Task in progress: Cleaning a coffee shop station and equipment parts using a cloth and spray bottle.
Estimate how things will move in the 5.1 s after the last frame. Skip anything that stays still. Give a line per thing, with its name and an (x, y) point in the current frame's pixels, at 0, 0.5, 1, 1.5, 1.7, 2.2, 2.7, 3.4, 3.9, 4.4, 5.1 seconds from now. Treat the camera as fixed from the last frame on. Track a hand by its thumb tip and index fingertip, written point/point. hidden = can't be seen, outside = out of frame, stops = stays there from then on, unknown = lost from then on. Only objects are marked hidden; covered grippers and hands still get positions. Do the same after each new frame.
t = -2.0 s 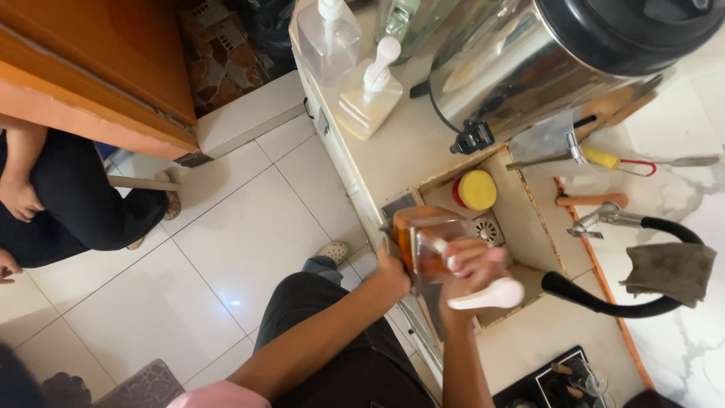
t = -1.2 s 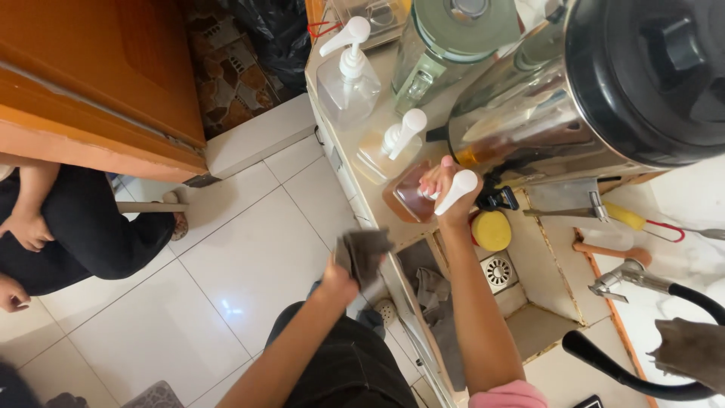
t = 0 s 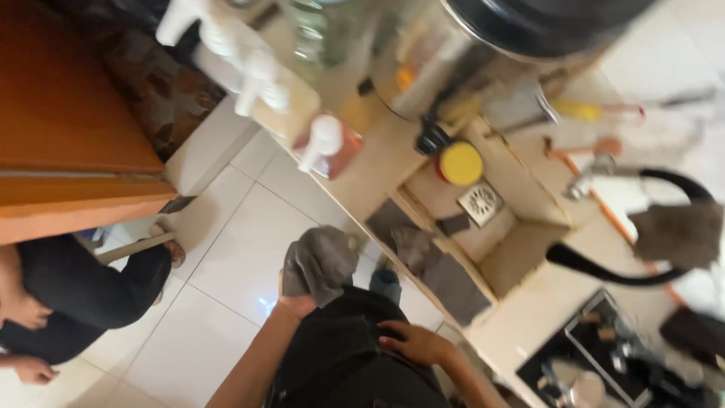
pump bottle of amber syrup: (330, 147) (330, 147) (330, 147) (330, 147) (330, 147) (330, 147) (332, 175) (341, 160) (335, 154) stops
gray cleaning cloth: (321, 263) (409, 258) (295, 189) (360, 251) (336, 229) (358, 216) (371, 167) (364, 178) (331, 204) (447, 287) (497, 249)
left hand: (296, 251)/(317, 242) (397, 250)/(421, 246) (294, 185)/(299, 187) (357, 241)/(358, 238) (339, 229)/(338, 233) (357, 210)/(355, 204) (334, 190)/(321, 168) (336, 170)/(324, 147) (335, 161)/(326, 141) (404, 253)/(405, 244) (570, 188)/(567, 182)
right hand: (384, 341)/(380, 325) (415, 369)/(413, 358) (422, 352)/(421, 335) (393, 361)/(393, 347) (391, 335)/(388, 321) (368, 245)/(366, 233) (364, 166)/(366, 152) (350, 186)/(359, 178) (322, 211)/(324, 201) (485, 307)/(479, 297) (520, 238)/(523, 243)

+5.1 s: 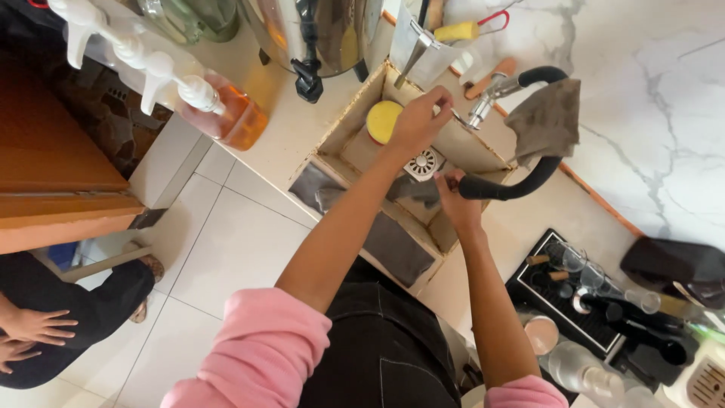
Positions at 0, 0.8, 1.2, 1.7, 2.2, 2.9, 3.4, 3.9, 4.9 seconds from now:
gray cleaning cloth: (417, 193) (394, 190) (363, 170) (377, 192) (406, 194) (418, 186) (424, 176) (415, 194) (406, 179)
black flexible faucet spout: (521, 188) (519, 194) (507, 185) (500, 185) stops
left hand: (451, 108)/(450, 103) (399, 193)/(385, 171) (381, 181)/(366, 162) (384, 202)/(380, 196) (409, 198)/(415, 186) (408, 187)/(406, 187) (421, 178)/(419, 163) (402, 178)/(416, 185) (394, 184)/(393, 167)
right hand: (436, 177)/(443, 183) (451, 185)/(458, 164) (436, 179)/(438, 155) (433, 181)/(436, 163) (444, 206)/(440, 191) (432, 180)/(425, 170) (440, 180)/(428, 172) (425, 180)/(417, 180) (425, 181)/(426, 170)

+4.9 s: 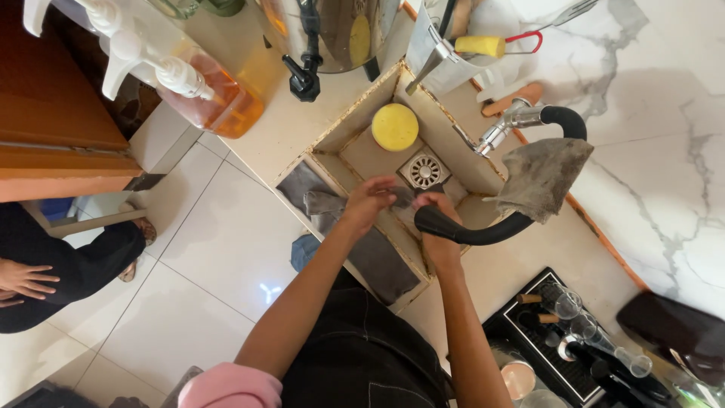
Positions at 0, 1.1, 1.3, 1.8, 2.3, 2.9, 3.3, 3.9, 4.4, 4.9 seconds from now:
gray cleaning cloth: (402, 198) (412, 201) (414, 201) (422, 201) (419, 207) (423, 216) (419, 216) (416, 208) (401, 210) (422, 202)
left hand: (391, 198)/(393, 179) (420, 208)/(425, 189) (435, 217)/(446, 195) (409, 210)/(417, 194) (414, 190)/(432, 197) (420, 228)/(427, 208) (409, 218)/(403, 206) (407, 208)/(411, 202) (392, 208)/(395, 207) (391, 184)/(406, 179)
right hand: (419, 210)/(421, 198) (427, 214)/(426, 196) (435, 196)/(416, 191) (426, 188)/(423, 195) (431, 197)/(418, 200) (436, 224)/(434, 203) (437, 228)/(437, 220) (418, 219)/(416, 205) (397, 219)/(384, 205) (401, 203)/(399, 201)

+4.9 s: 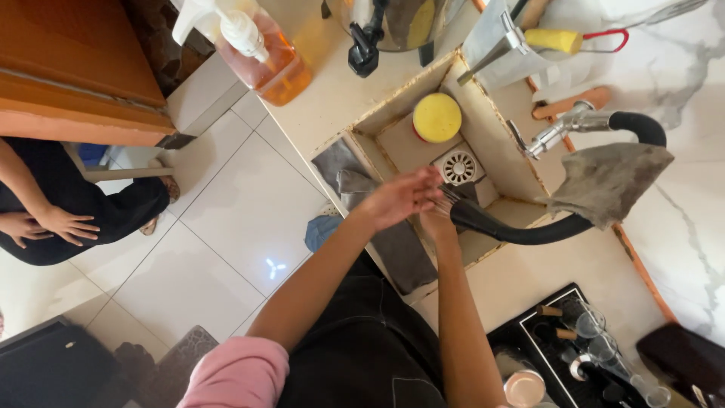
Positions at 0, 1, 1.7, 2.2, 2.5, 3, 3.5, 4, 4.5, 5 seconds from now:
gray cleaning cloth: (444, 198) (429, 204) (431, 194) (439, 191) (442, 198) (448, 194) (440, 198) (452, 203) (453, 203) (441, 194)
left hand: (421, 175)/(436, 171) outside/(323, 405) (418, 178)/(426, 178) (437, 175)/(438, 175) (437, 186)/(437, 180) (439, 206)/(440, 186) (436, 212)/(438, 182) (440, 210)/(440, 206) (434, 195)/(438, 186) (450, 196)/(444, 188)
right hand: (423, 197)/(421, 195) (438, 202)/(433, 202) (437, 202)/(432, 192) (454, 184)/(448, 188) (458, 189)/(450, 197) (452, 207)/(454, 213) (446, 203)/(448, 192) (479, 190)/(472, 209) (467, 208)/(470, 203) (454, 204)/(453, 193)

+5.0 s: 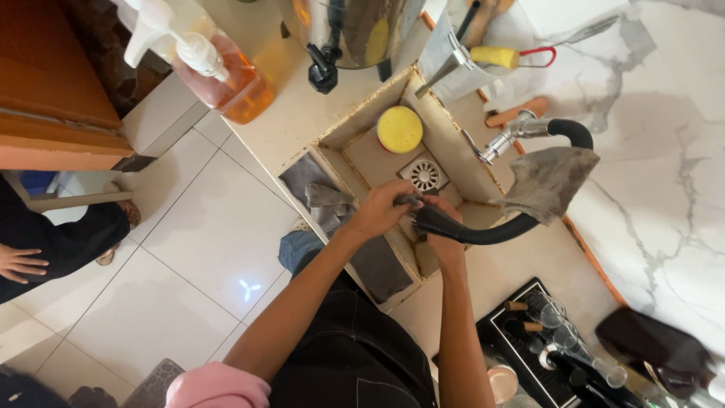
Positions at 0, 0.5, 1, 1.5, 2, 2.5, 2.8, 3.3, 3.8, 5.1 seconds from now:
gray cleaning cloth: (410, 204) (430, 218) (423, 239) (428, 234) (411, 224) (410, 216) (414, 200) (417, 215) (420, 210) (382, 262)
chrome faucet lever: (473, 146) (473, 146) (473, 146) (473, 146) (473, 146) (473, 146) (473, 146) (473, 146) (482, 148) (489, 184)
left hand: (418, 206)/(413, 198) (429, 227)/(453, 202) (415, 234)/(431, 236) (418, 218)/(436, 209) (405, 208)/(416, 213) (407, 183)/(423, 181) (403, 197)/(413, 196) (417, 205)/(439, 188) (456, 126)/(477, 140) (384, 244)/(387, 243)
right hand: (423, 212)/(422, 202) (423, 224)/(430, 216) (428, 248)/(429, 245) (436, 246)/(440, 238) (418, 237)/(421, 237) (429, 231)/(430, 225) (432, 206)/(421, 212) (420, 205)/(408, 202) (422, 203)/(430, 197) (379, 267)/(395, 269)

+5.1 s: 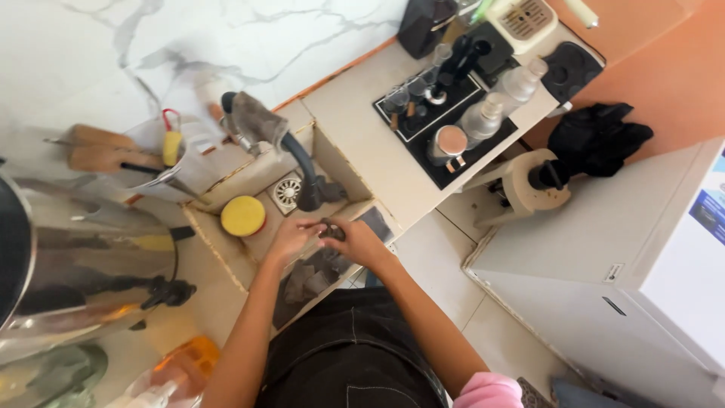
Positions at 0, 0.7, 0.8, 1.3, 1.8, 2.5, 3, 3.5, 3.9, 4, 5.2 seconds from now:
gray cleaning cloth: (331, 231) (403, 200) (404, 190) (489, 201) (504, 269) (592, 224) (538, 188) (618, 155) (604, 166) (604, 174) (381, 353)
black rubber tamping mat: (570, 70) (570, 70) (570, 70) (570, 70) (570, 70) (570, 70) (570, 70) (570, 70) (579, 87) (584, 87) (331, 167)
left hand: (322, 227)/(324, 223) (378, 168)/(372, 181) (373, 163)/(370, 176) (471, 208)/(462, 205) (461, 265)/(461, 250) (584, 235)/(586, 225) (537, 199)/(538, 198) (614, 154)/(605, 155) (604, 165)/(597, 168) (604, 169)/(598, 176) (388, 348)/(382, 346)
right hand: (322, 239)/(328, 224) (423, 192)/(421, 194) (427, 190)/(424, 187) (513, 187)/(506, 193) (546, 285)/(547, 271) (603, 217)/(600, 206) (648, 174)/(641, 170) (642, 148)/(631, 150) (627, 78)/(619, 87) (631, 76)/(626, 81) (332, 176)/(333, 168)

